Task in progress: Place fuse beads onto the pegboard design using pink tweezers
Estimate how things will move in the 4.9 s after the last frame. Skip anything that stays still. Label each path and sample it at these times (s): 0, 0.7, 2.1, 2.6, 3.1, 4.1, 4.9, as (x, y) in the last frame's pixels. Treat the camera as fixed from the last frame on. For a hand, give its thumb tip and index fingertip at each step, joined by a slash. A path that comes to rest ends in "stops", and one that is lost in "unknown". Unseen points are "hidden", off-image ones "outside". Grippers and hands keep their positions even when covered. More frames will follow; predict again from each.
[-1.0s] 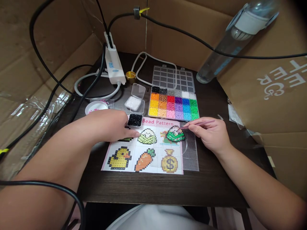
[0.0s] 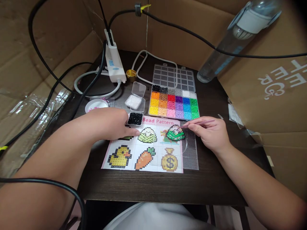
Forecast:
pink tweezers: (198, 123) (198, 123) (202, 121) (202, 122) (200, 123) (192, 129) (194, 129)
right hand: (181, 125)/(185, 126) (182, 125)/(185, 126) (186, 122)/(189, 124) (186, 122)/(189, 124) (183, 124)/(186, 126) (175, 131)/(179, 132) (175, 130)/(179, 132)

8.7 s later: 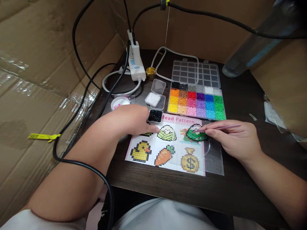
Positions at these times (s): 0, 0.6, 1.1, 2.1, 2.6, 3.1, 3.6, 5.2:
pink tweezers: (219, 128) (219, 127) (219, 127) (230, 125) (245, 123) (239, 130) (233, 134) hidden
right hand: (197, 128)/(201, 130) (196, 128)/(200, 130) (196, 129)/(200, 130) (211, 125)/(213, 123) (229, 121)/(233, 117) (214, 134)/(225, 124) (211, 138)/(218, 132) unknown

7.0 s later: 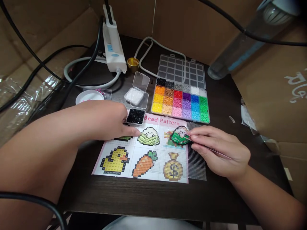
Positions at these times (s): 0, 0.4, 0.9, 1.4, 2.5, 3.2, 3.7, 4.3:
pink tweezers: (209, 148) (214, 139) (224, 121) (241, 109) (227, 111) stops
left hand: (137, 132)/(118, 132) (139, 133)/(118, 132) (138, 134)/(116, 134) (134, 133)/(112, 131) stops
right hand: (189, 142)/(184, 142) (194, 136)/(191, 136) (210, 115)/(207, 112) (225, 105)/(223, 102) (215, 107)/(212, 111) (213, 107)/(210, 109) (213, 108)/(210, 109) (212, 106)/(209, 106)

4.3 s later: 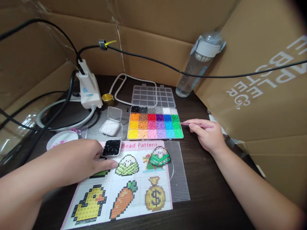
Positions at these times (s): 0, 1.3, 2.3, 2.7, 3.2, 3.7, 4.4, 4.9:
pink tweezers: (197, 125) (181, 154) (178, 159) stops
left hand: (117, 162)/(91, 169) (124, 166)/(93, 171) (125, 166)/(94, 170) (124, 166)/(93, 171) (125, 167)/(95, 171) (126, 166)/(97, 170) (125, 166)/(99, 172) (126, 165)/(101, 170)
right hand: (185, 124)/(183, 123) (165, 156)/(165, 158) (163, 161)/(160, 164) (164, 161)/(159, 165) (163, 160)/(159, 164) (164, 160)/(161, 165) stops

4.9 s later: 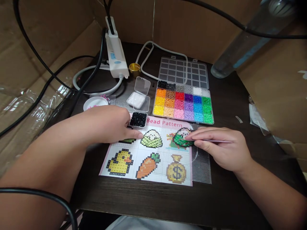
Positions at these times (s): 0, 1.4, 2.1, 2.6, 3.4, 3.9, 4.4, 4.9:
pink tweezers: (208, 141) (209, 142) (212, 141) (239, 120) (233, 113) (231, 114) (231, 113) (225, 122)
left hand: (147, 137)/(124, 137) (144, 138)/(123, 137) (141, 137)/(121, 138) (142, 137)/(119, 137) (139, 135)/(119, 133) (140, 135)/(119, 134) (139, 135)/(120, 134) (142, 137)/(123, 136)
right hand: (187, 140)/(186, 142) (189, 139)/(186, 143) (191, 138)/(189, 142) (223, 115)/(221, 112) (218, 109)/(215, 108) (216, 110)/(211, 110) (215, 111)/(211, 110) unknown

